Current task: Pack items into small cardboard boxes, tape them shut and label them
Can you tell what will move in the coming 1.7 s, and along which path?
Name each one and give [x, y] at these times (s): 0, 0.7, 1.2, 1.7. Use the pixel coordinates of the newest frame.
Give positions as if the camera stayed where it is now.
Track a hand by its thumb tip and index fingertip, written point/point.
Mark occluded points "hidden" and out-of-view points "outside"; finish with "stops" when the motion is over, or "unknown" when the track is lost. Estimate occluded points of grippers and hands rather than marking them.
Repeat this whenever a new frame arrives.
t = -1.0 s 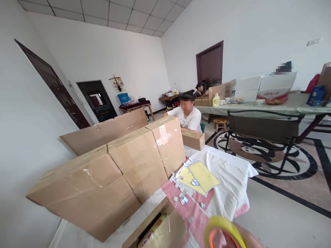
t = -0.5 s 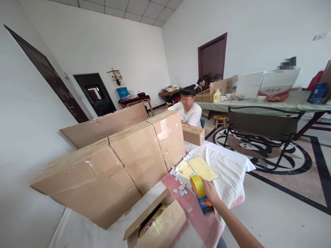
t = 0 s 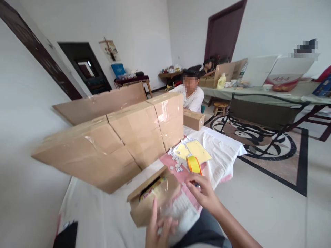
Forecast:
small cardboard box with yellow packet: [154, 196] [150, 196] [152, 194] [152, 190]
strip of clear tape: hidden [154, 200] [150, 187] [154, 183]
right hand: [188, 182]/[187, 186] [168, 192]/[169, 197] [157, 181]/[159, 182] [158, 182]/[157, 174]

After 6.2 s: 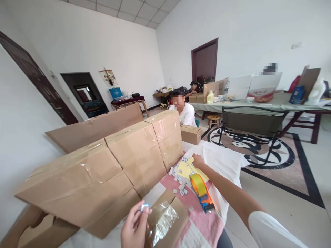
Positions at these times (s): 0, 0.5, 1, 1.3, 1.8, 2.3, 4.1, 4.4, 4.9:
small cardboard box with yellow packet: [164, 222] [164, 222] [161, 226] [165, 227] [168, 224] [168, 225] [191, 139] stops
small cardboard box with notched flaps: [39, 231] [39, 231] [39, 231] [39, 231] [39, 231] [39, 231] [39, 231] [39, 231] [29, 227]
strip of clear tape: [164, 224] [164, 224] [164, 224] [164, 224] [164, 224] [169, 229] hidden hidden hidden
small blue and white sticker: [144, 207] [166, 214] hidden hidden hidden hidden hidden hidden hidden
small white label: hidden hidden [180, 194] [180, 194] [180, 200] [184, 214] hidden hidden hidden
left hand: [148, 206]/[144, 203] [160, 211]/[160, 197] [167, 226]/[160, 200] [172, 245]/[162, 205] [170, 245]/[162, 204] outside/[164, 204] outside outside outside/[40, 232]
right hand: [190, 160]/[192, 157] [168, 204]/[166, 204] [179, 195]/[180, 188] [181, 194]/[181, 189] [180, 206]/[179, 198] [192, 227]/[182, 214] [192, 145]/[200, 135] [169, 162]/[169, 158] outside/[47, 246]

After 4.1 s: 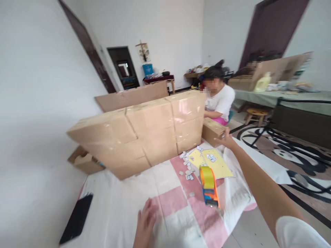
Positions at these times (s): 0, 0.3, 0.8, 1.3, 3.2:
small cardboard box with notched flaps: [85, 161] [85, 161] [81, 157] [81, 155] [144, 199]
light blue snack packet: hidden [93, 167] [94, 165] [93, 168] [151, 207]
left hand: [153, 217]/[156, 211] [100, 205]/[104, 206] [87, 175]/[86, 163] [90, 163]/[87, 160] unknown
right hand: [213, 138]/[228, 129] [181, 147]/[182, 142] [85, 188]/[90, 172] [86, 179]/[88, 173] [168, 186]/[166, 175]

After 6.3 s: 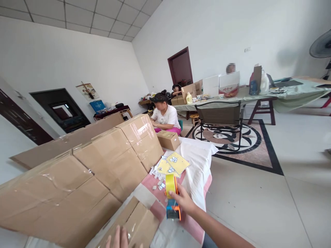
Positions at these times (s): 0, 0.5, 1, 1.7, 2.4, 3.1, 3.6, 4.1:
tape dispenser with yellow roll: [172, 196] [168, 216] [165, 191] [169, 186] [176, 215] [170, 188] [164, 186] [164, 186]
second strip of clear tape: hidden hidden [169, 219] [177, 226] hidden hidden outside outside
right hand: [169, 191]/[168, 190] [170, 206]/[162, 207] [169, 181]/[168, 189] [169, 173]/[167, 173] [194, 203]/[181, 202] [175, 174]/[174, 178] [160, 182]/[163, 176] outside

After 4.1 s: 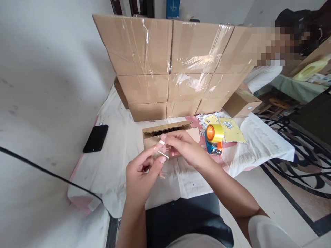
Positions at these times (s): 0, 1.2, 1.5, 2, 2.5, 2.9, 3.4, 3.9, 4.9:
second strip of clear tape: [163, 152] [168, 152] [181, 150] [187, 149] [192, 155] [194, 156] [189, 168] [196, 165] [195, 160]
left hand: [162, 157]/[160, 146] [170, 162]/[173, 162] [177, 163]/[177, 168] [183, 163]/[179, 167] [192, 169]/[183, 169] [189, 168]/[180, 168] [196, 173]/[184, 171] [200, 180]/[190, 178] [189, 171]/[185, 177]
right hand: [160, 133]/[164, 151] [173, 144]/[169, 144] [190, 133]/[186, 132] [196, 134]/[190, 126] [205, 140]/[198, 126] [214, 135]/[213, 141] [202, 150]/[185, 154] [208, 149]/[205, 159] [203, 135]/[200, 123]

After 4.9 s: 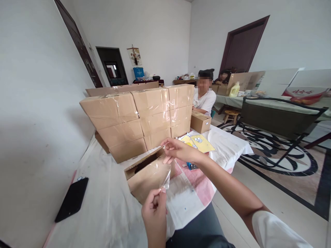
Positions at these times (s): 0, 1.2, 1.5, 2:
second strip of clear tape: [165, 176] [162, 172] [157, 165] [153, 164]
left hand: [164, 188]/[165, 197] [163, 183]/[166, 194] [160, 174]/[161, 186] [158, 172]/[160, 178]
right hand: [164, 155]/[161, 147] [157, 156]/[153, 149] [152, 152]/[149, 145] [150, 154]/[143, 152]

